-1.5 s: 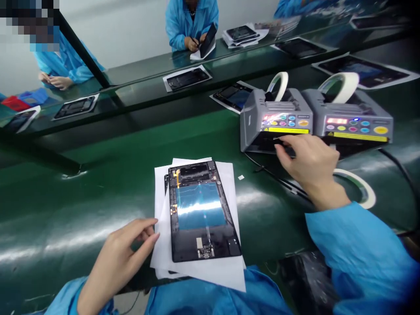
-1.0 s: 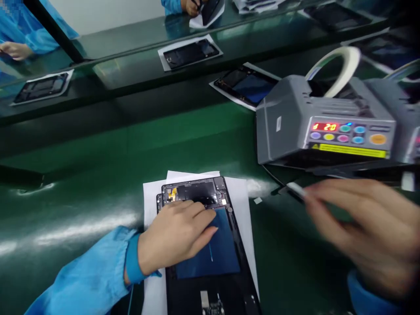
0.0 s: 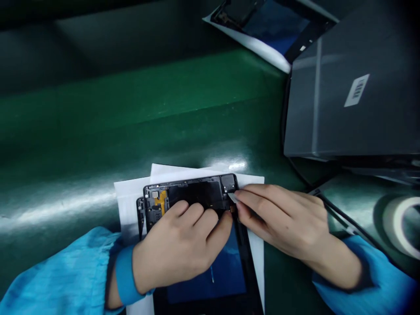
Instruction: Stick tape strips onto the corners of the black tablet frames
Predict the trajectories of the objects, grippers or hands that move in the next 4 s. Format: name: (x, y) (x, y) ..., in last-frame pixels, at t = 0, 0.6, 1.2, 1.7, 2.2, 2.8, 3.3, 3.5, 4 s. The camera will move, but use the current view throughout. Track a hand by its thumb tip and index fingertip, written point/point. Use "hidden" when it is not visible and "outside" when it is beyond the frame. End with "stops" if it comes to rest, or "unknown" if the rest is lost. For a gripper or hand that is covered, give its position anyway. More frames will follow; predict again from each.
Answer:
left hand: (218, 234)/(229, 213) (219, 236)/(228, 214) (218, 235)/(230, 213) (219, 235)/(229, 212) (219, 236)/(229, 212) (220, 233)/(223, 207) stops
right hand: (242, 198)/(237, 196) (240, 199)/(238, 198) (239, 200)/(233, 200) (238, 204)/(231, 203) (238, 206)/(230, 202) (237, 205)/(231, 204) (237, 206)/(230, 204) (237, 206)/(230, 204) (242, 210)/(228, 203)

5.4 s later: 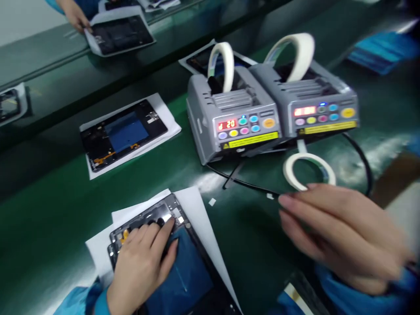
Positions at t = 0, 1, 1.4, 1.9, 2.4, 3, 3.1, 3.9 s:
black tablet frame on white sheet: (174, 271) (174, 271) (174, 271) (174, 271) (174, 271) (174, 271) (174, 271) (178, 303)
small white tape strip: (301, 146) (189, 307) (106, 256) (109, 251) (101, 258) (105, 271) (100, 282) (112, 258)
left hand: (174, 240)/(174, 221) (134, 293)/(130, 267) (138, 288)/(131, 255) (138, 287)/(132, 253) (135, 289)/(132, 257) (134, 296)/(128, 265) (131, 293)/(126, 264) (98, 257)/(113, 223)
right hand: (275, 208)/(272, 201) (197, 285)/(192, 276) (131, 243)/(127, 241) (135, 240)/(130, 238) (129, 246)/(127, 241) (138, 257)/(128, 252) (148, 271)/(133, 267) (187, 238)/(173, 228)

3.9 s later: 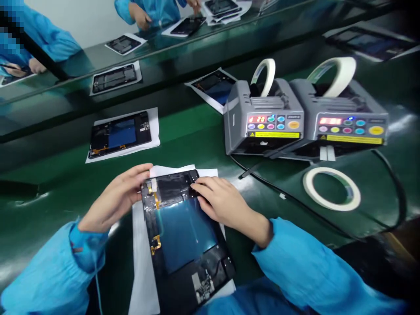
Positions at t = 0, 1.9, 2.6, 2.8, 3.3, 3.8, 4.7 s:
black tablet frame on white sheet: (184, 236) (97, 248) (51, 272) (51, 272) hidden hidden hidden
black tablet frame on white sheet: (121, 135) (112, 156) (136, 197) (144, 209) (185, 226) (192, 236) (197, 240)
left hand: (150, 176)/(155, 167) (44, 237)/(44, 228) (131, 219)/(135, 211) (133, 241)/(136, 225) (160, 251)/(162, 244) (160, 244)/(140, 262) (158, 247)/(141, 263)
right hand: (201, 196)/(192, 188) (136, 168)/(139, 166) (160, 239)/(166, 236) (208, 239)/(201, 214) (213, 226)/(205, 197) (258, 181)/(257, 171) (265, 159)/(264, 142)

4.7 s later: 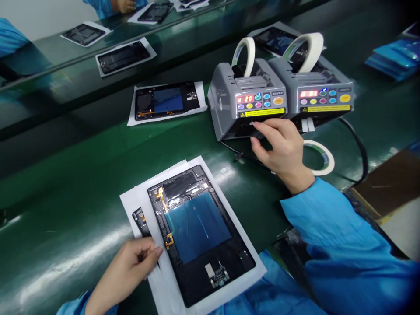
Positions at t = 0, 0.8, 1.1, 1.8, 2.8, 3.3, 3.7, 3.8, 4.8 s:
small white tape strip: (253, 123) (250, 129) (249, 129) (233, 148) (227, 152) (194, 179) (202, 169) (205, 166) (209, 175)
left hand: (164, 248)/(148, 269) (163, 251)/(148, 272) (164, 251)/(150, 273) (162, 252)/(146, 273) (155, 221)/(154, 207) (160, 222)/(161, 205) (198, 192)/(196, 192) (201, 187)/(200, 189) (204, 189)/(206, 186)
right hand: (255, 140)/(253, 123) (252, 142)/(255, 132) (250, 135)/(253, 133) (238, 151)/(240, 151) (235, 157)/(230, 154) (208, 181)/(201, 178) (213, 173)/(208, 174) (215, 170)/(210, 172) (214, 183)/(207, 179)

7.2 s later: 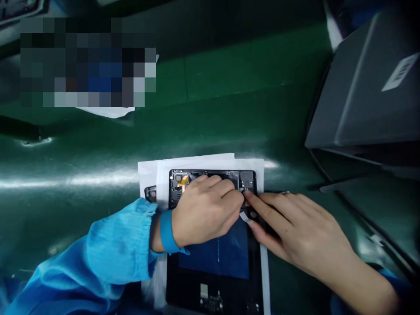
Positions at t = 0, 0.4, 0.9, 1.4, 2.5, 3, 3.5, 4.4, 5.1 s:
small white tape strip: (245, 217) (245, 216) (259, 207) (252, 191) (246, 191) (244, 189) (262, 184) hidden hidden
left hand: (242, 203)/(234, 205) (243, 203)/(234, 206) (243, 199)/(238, 202) (242, 198)/(236, 203) (241, 201)/(232, 203) (237, 199)/(230, 201) (255, 194)/(247, 196) (234, 199)/(231, 202) (235, 199)/(231, 201)
right hand: (251, 218)/(247, 196) (251, 217)/(247, 199) (263, 210)/(258, 196) (259, 194)/(254, 188) (251, 198)/(249, 195) (249, 198)/(245, 198) outside unknown

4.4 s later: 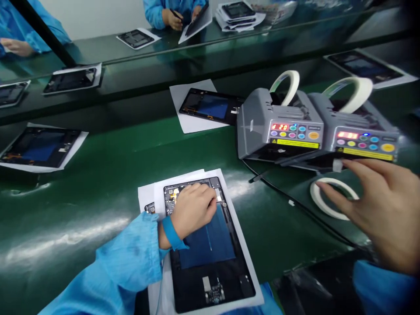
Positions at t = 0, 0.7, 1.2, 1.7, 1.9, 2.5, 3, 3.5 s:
small white tape strip: hidden (279, 158) (279, 154) (234, 189) (185, 203) (170, 188) (172, 188) (302, 144)
left hand: (213, 199)/(212, 203) (214, 199)/(212, 202) (214, 200)/(211, 202) (170, 213)/(169, 207) (167, 222)/(167, 203) (171, 224)/(174, 205) (170, 221)/(174, 203) (169, 215)/(173, 199)

